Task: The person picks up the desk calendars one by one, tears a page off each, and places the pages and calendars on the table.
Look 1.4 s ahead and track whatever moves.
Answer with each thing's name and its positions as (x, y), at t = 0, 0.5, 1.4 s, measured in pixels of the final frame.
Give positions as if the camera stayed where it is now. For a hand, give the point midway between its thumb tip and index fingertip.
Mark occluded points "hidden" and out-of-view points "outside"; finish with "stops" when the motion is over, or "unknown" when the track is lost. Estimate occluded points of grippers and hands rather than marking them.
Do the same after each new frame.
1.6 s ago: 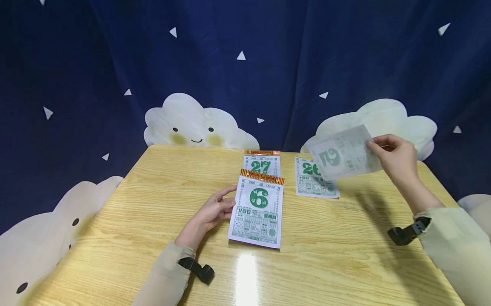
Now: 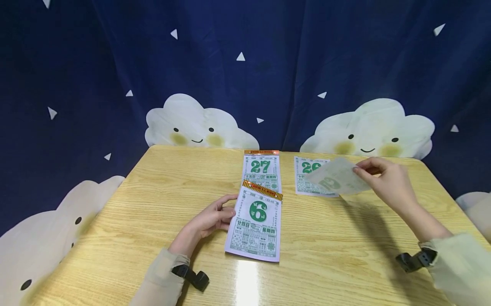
thin calendar page with green 5: (338, 177) (331, 193) (321, 216)
left hand: (241, 205) (239, 209) (237, 214)
right hand: (358, 169) (347, 187) (329, 231)

